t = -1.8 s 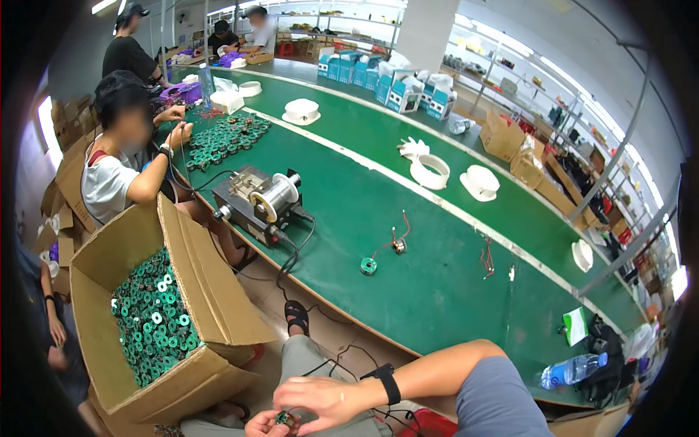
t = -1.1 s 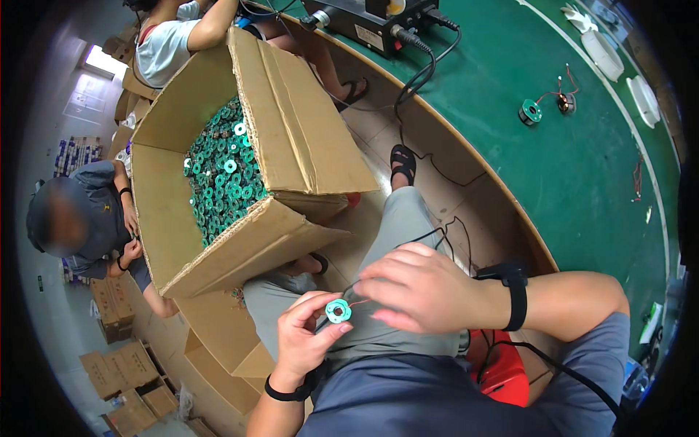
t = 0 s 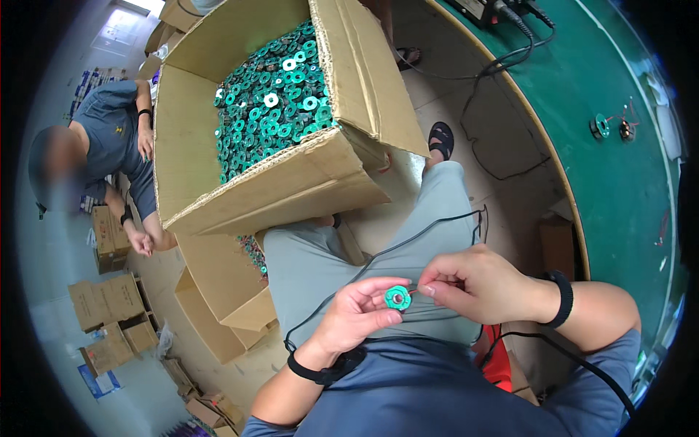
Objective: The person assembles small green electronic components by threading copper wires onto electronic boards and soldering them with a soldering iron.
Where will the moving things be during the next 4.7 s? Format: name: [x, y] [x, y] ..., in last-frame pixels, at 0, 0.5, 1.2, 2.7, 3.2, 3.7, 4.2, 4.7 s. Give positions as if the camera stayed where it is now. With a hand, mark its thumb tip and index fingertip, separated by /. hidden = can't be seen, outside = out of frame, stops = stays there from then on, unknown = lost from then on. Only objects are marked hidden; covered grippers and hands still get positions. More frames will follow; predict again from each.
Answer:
round green circuit board with coil: [398, 297] [387, 283] [378, 279] [390, 286] [383, 281] [385, 284] [392, 283] [379, 282]
thin red wire: [415, 291] [411, 281] [404, 282] [416, 279] [409, 277] [409, 278] [410, 283] [410, 274]
left hand: [397, 318]/[405, 277] [395, 302]/[399, 270] [394, 303]/[395, 265] [405, 305]/[403, 273] [399, 300]/[395, 267] [399, 301]/[398, 269] [407, 302]/[403, 271] [394, 299]/[390, 269]
right hand: [428, 293]/[429, 289] [428, 288]/[441, 282] [433, 294]/[432, 286] [437, 286]/[448, 279] [431, 291]/[440, 283] [433, 287]/[442, 282] [436, 293]/[441, 286] [434, 279]/[439, 271]

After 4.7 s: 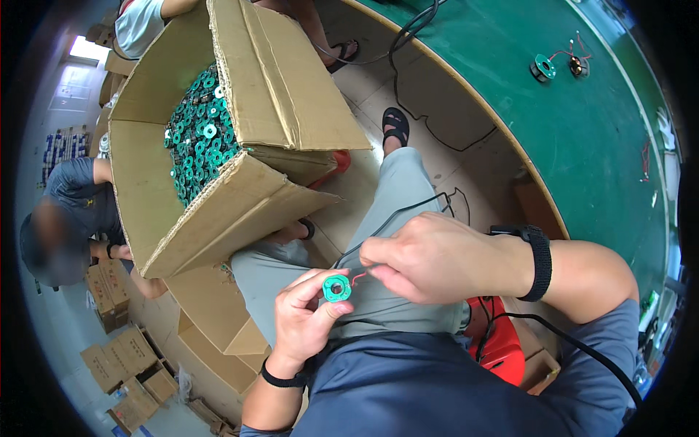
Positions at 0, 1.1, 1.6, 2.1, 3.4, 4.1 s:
right hand: [385, 277]/[390, 267] [385, 303]/[384, 293] [384, 284]/[383, 272] [379, 289]/[380, 280] [380, 265]/[385, 259] [380, 277]/[385, 269]

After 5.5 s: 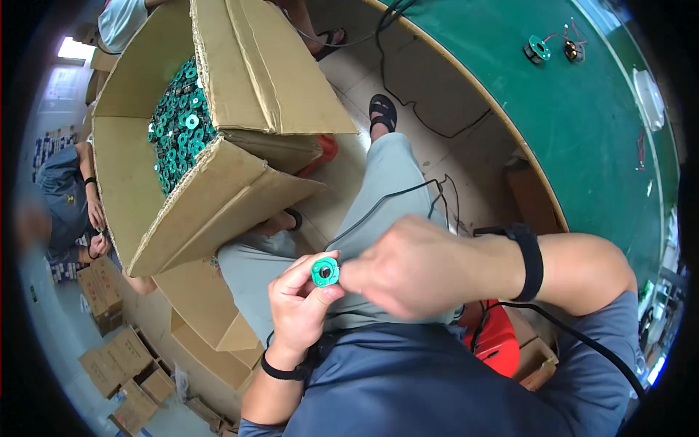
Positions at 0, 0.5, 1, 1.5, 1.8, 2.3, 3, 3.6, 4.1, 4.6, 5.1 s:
round green circuit board with coil: [324, 272] [324, 270] [323, 261] [299, 254] [303, 255] [308, 250] [305, 253] [303, 256] [327, 258] [329, 259] [332, 260]
left hand: [346, 284]/[334, 252] [345, 282]/[334, 250] [335, 273]/[329, 246] [312, 259]/[316, 237] [311, 259]/[316, 238] [313, 256]/[317, 235] [315, 258]/[315, 234] [322, 264]/[317, 237] [348, 272]/[334, 240] [352, 272]/[337, 239] [352, 276]/[340, 243]
right hand: [369, 275]/[373, 265] [368, 269]/[370, 264] [365, 260]/[374, 255] [353, 264]/[365, 260] [355, 251]/[365, 247] [355, 254]/[365, 248] [351, 268]/[362, 264] [351, 262]/[361, 256] [370, 253]/[370, 251] [367, 256]/[370, 255] [370, 247]/[372, 249]

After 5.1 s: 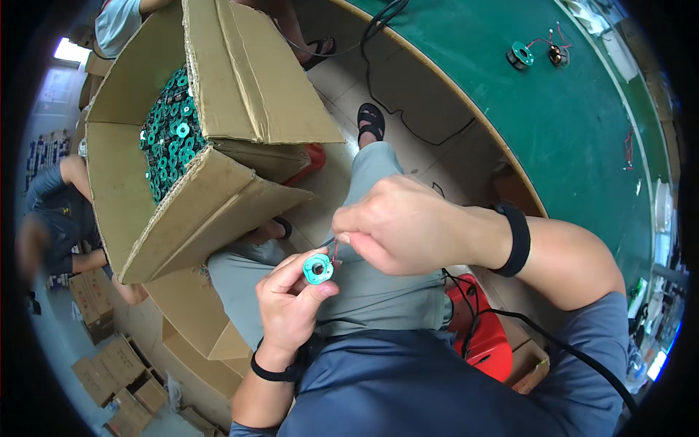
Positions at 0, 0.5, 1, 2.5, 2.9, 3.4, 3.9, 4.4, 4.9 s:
round green circuit board with coil: [318, 269] [315, 267] [314, 269] [324, 270] [316, 271] [320, 268] [313, 261] [303, 265] [306, 266]
thin red wire: [336, 249] hidden hidden [340, 248] [338, 248] [336, 248] [339, 254] [343, 260] [340, 264]
left hand: [337, 284]/[324, 252] [331, 283]/[321, 252] [335, 286]/[328, 254] [338, 280]/[331, 251] [336, 283]/[325, 251] [337, 280]/[325, 247] [335, 280]/[321, 249] [321, 277]/[312, 250] [321, 279]/[317, 255]
right hand: [353, 255]/[356, 257] [358, 267]/[361, 266] [356, 263]/[360, 260] [358, 245]/[366, 245] [359, 274]/[366, 272] [355, 239]/[357, 246] [352, 268]/[354, 271] [359, 264]/[375, 262] [359, 269]/[376, 267]

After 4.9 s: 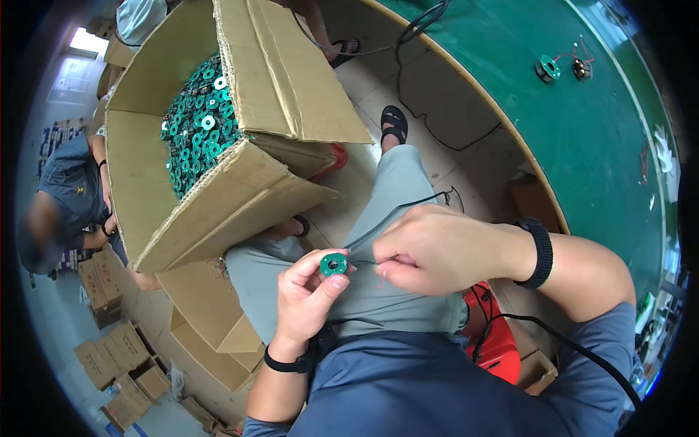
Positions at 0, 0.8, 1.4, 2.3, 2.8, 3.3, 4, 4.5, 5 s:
round green circuit board with coil: [333, 264] [344, 271] [309, 266] [301, 276] [313, 273] [325, 271] [342, 262] stops
thin red wire: [370, 264] [366, 313] [365, 300] [365, 251] [374, 248] hidden hidden hidden hidden
left hand: [347, 277]/[345, 253] [352, 281]/[355, 262] [320, 272]/[319, 255] [302, 290]/[312, 261] unknown
right hand: [389, 270]/[405, 268] [379, 279]/[399, 295] [372, 280]/[392, 286] [401, 233]/[360, 222] [383, 213]/[366, 202] [377, 265]/[379, 255] [384, 278]/[389, 270] [377, 274]/[381, 268] [378, 259]/[381, 256]

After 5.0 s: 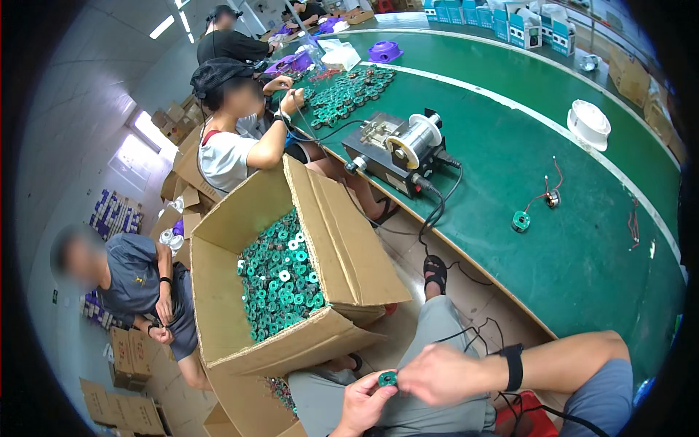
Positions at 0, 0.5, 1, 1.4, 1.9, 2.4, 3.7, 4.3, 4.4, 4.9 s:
round green circuit board with coil: [388, 379] [385, 380] [386, 378] [386, 378] [395, 380] [391, 378] [424, 399] [386, 414] [376, 419] [341, 420]
left hand: [395, 388]/[398, 372] [393, 388]/[394, 371] [395, 387]/[393, 369] [394, 387]/[392, 370] [400, 387]/[397, 372] [401, 386]/[398, 370] [428, 416]/[428, 401] [393, 430]/[396, 417] [382, 432]/[384, 420] [347, 434]/[350, 419]
right hand: [411, 376]/[413, 375] [411, 377]/[413, 375] [410, 377]/[413, 374] [411, 377]/[412, 376] [417, 375]/[420, 373] [416, 366]/[420, 364] [429, 390]/[428, 388] [383, 401]/[386, 399] [378, 400]/[378, 397] [321, 394]/[324, 388]

